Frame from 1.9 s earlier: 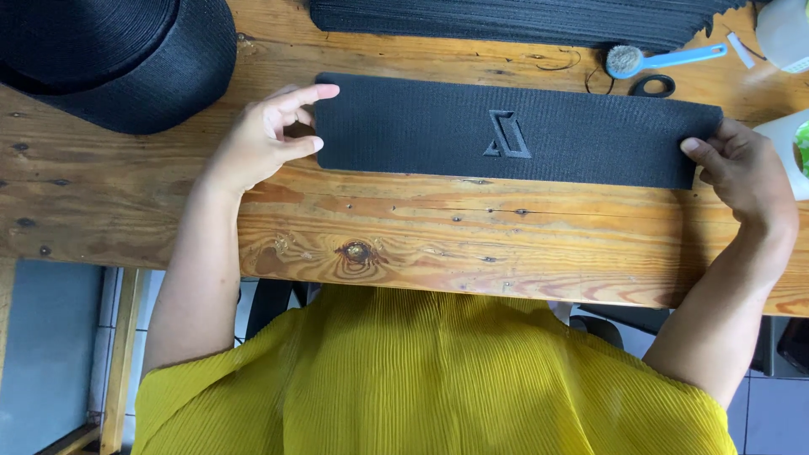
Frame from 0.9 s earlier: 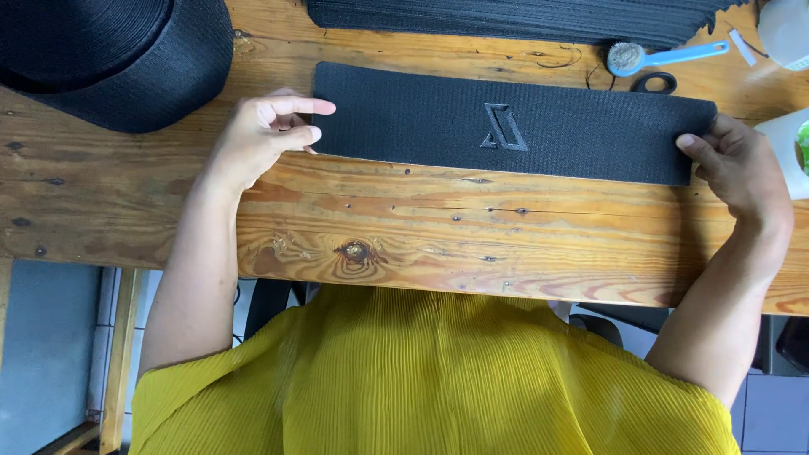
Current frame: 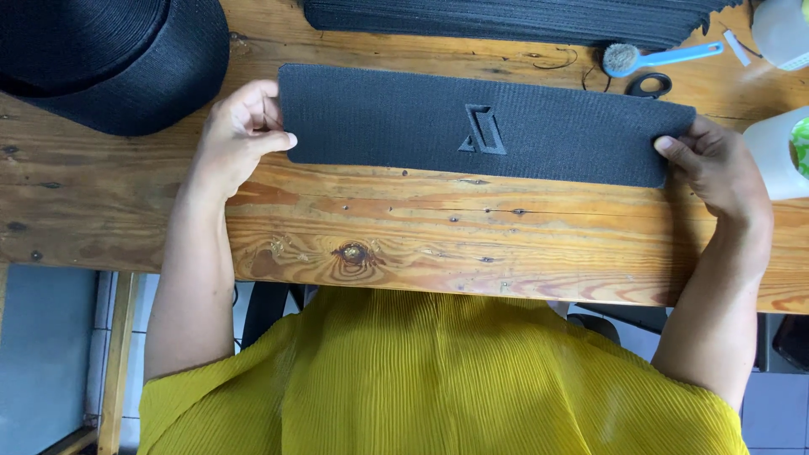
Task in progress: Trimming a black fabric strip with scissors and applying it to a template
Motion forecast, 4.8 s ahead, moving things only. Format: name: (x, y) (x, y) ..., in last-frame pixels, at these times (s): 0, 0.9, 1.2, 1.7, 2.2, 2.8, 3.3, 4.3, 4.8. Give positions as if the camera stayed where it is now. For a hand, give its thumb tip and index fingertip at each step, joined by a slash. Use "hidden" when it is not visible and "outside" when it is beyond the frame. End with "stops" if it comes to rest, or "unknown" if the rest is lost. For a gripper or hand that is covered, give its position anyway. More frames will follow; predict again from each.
black fabric strip with logo: (483, 126) (486, 130) (487, 130) (487, 130) (487, 129) (459, 129) (430, 149) (389, 160) (396, 162)
left hand: (298, 143)/(294, 105) (294, 111)/(285, 121) (292, 110)/(286, 121) (296, 116)/(287, 117) (294, 112)/(286, 120) (263, 101)/(256, 99) (236, 124)/(229, 119) (177, 139)/(166, 133) (200, 146)/(190, 136)
right hand: (660, 141)/(650, 125) (662, 140)/(652, 121) (663, 142)/(652, 122) (664, 140)/(652, 118) (663, 140)/(652, 118) (643, 146)/(668, 161) (612, 159)/(634, 171) (582, 168)/(608, 171) (576, 169)/(595, 167)

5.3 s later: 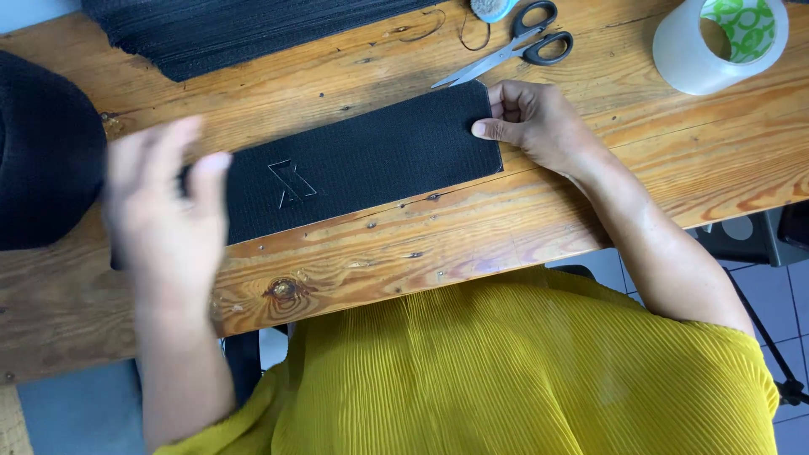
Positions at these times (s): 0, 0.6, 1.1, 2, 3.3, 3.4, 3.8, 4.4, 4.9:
black fabric strip with logo: (300, 178) (328, 171) (380, 117) (389, 109) (399, 110) (399, 110) (393, 109) (385, 108) (346, 146)
left hand: (215, 148)/(198, 121) (432, 98)/(428, 67) (203, 163)/(165, 133) (181, 141)/(183, 128) (190, 148)/(194, 132) (191, 148)/(192, 133) (204, 156)/(177, 126) (191, 156)/(173, 151) (171, 197)/(155, 178)
right hand: (473, 128)/(492, 121) (483, 122)/(500, 117) (566, 71)/(570, 56) (584, 65)/(590, 53) (589, 59)/(597, 50) (590, 60)/(600, 50) (587, 58)/(602, 52) (588, 56)/(608, 55) (528, 92)/(560, 90)

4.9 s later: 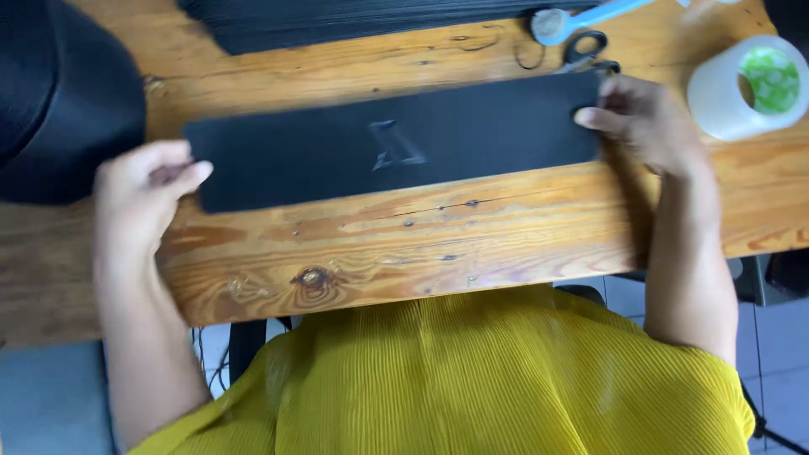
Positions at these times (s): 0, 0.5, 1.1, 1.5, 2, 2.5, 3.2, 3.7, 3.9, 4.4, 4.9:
black fabric strip with logo: (397, 142) (361, 162) (345, 157) (331, 163) (320, 165) (310, 166) stops
left hand: (207, 169)/(192, 147) (186, 172)/(168, 136) (533, 112)/(514, 106) (513, 128)/(464, 116) (501, 124)/(480, 99) (504, 114)/(465, 122) (503, 109)/(462, 109) (497, 106)/(456, 104) (498, 106)/(457, 105) (500, 108)/(460, 106) (500, 107)/(460, 98)
right hand: (578, 115)/(611, 117) (542, 135)/(547, 85) (531, 138)/(541, 80) (517, 141)/(529, 87) (521, 155)/(525, 101) (511, 158)/(535, 105) (511, 157)/(541, 109) (508, 162)/(542, 106) (508, 163)/(539, 111) (512, 169)/(541, 112) (557, 145)/(570, 108)

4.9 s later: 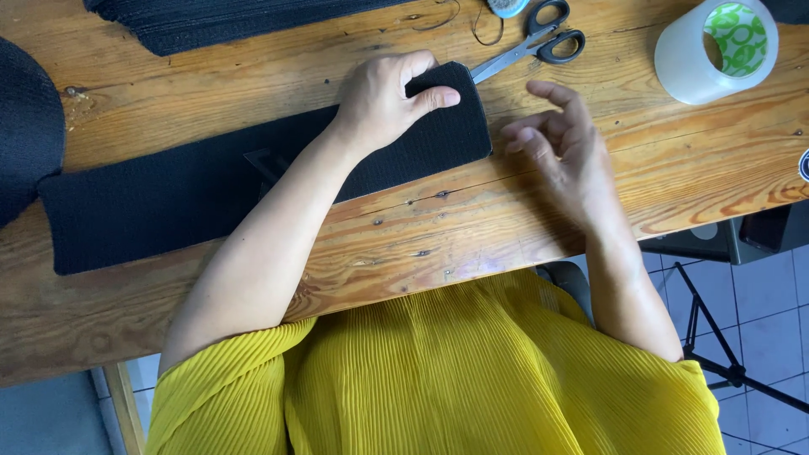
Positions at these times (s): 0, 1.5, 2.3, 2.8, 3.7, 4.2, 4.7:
black-handled scissors: (526, 47) (522, 47) (502, 49) (502, 49) (528, 55) (545, 56) (519, 108)
left hand: (460, 94)/(418, 86) (456, 84)/(414, 82) (450, 78)/(437, 72) (454, 74)/(418, 82) (452, 74)/(446, 70) (452, 72)/(442, 72) (453, 72)/(435, 78)
right hand: (521, 131)/(532, 90) (564, 65)/(544, 25) (471, 121)/(486, 138) (493, 100)/(486, 98) (554, 97)/(558, 55) (563, 88)/(584, 69) (504, 159)/(521, 133)

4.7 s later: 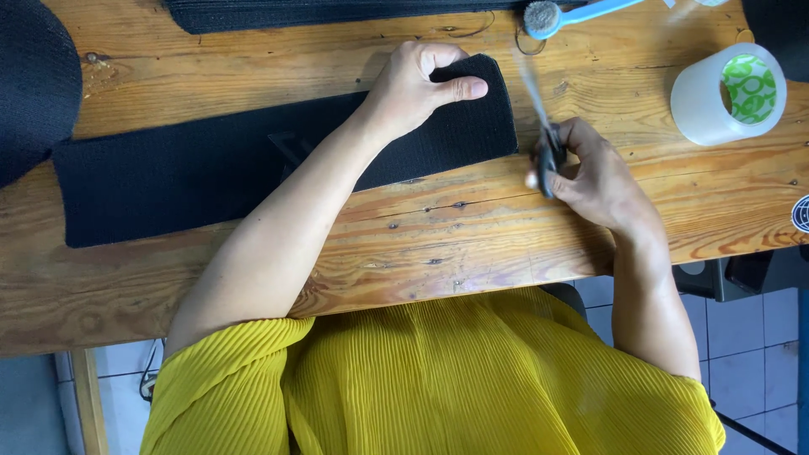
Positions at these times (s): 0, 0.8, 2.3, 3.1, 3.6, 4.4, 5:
black-handled scissors: (546, 130) (522, 134) (519, 129) (517, 123) stops
left hand: (491, 88)/(470, 92) (487, 89)/(484, 77) (487, 91)/(494, 72) stops
right hand: (524, 178)/(543, 154) (512, 193)/(546, 173) (503, 187)/(546, 169) (503, 181)/(547, 162) (502, 182)/(549, 165) (498, 184)/(543, 164) (496, 180)/(544, 161)

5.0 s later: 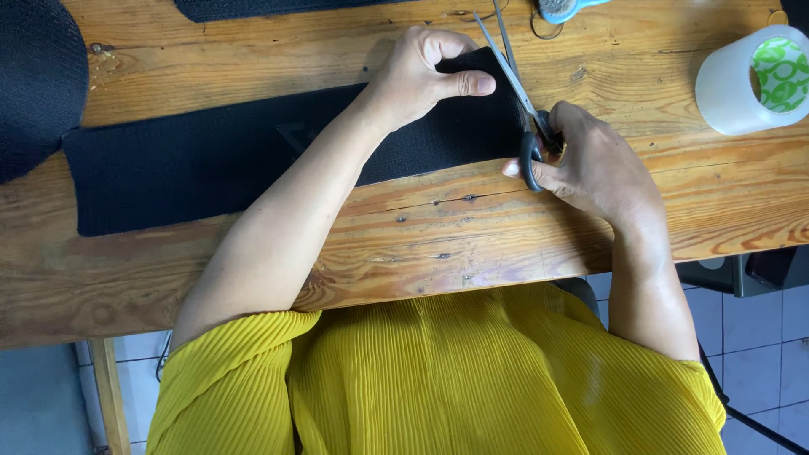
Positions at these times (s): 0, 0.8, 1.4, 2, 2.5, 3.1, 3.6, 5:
black-handled scissors: (527, 107) (526, 103) (524, 101) (523, 100) (522, 96) (522, 94) (524, 98) (566, 129)
left hand: (498, 88)/(509, 55) (499, 89)/(509, 55) (500, 89)/(513, 55) (500, 90)/(511, 55) (500, 90)/(511, 58) (501, 87)/(513, 57) (503, 86)/(460, 85) (500, 71)/(491, 70)
right hand: (505, 170)/(557, 150) (505, 164)/(556, 146) (505, 157)/(554, 144) (508, 156)/(552, 142) (504, 154)/(548, 136) (499, 153)/(549, 137) (508, 140)/(541, 141) (534, 168)/(562, 153)

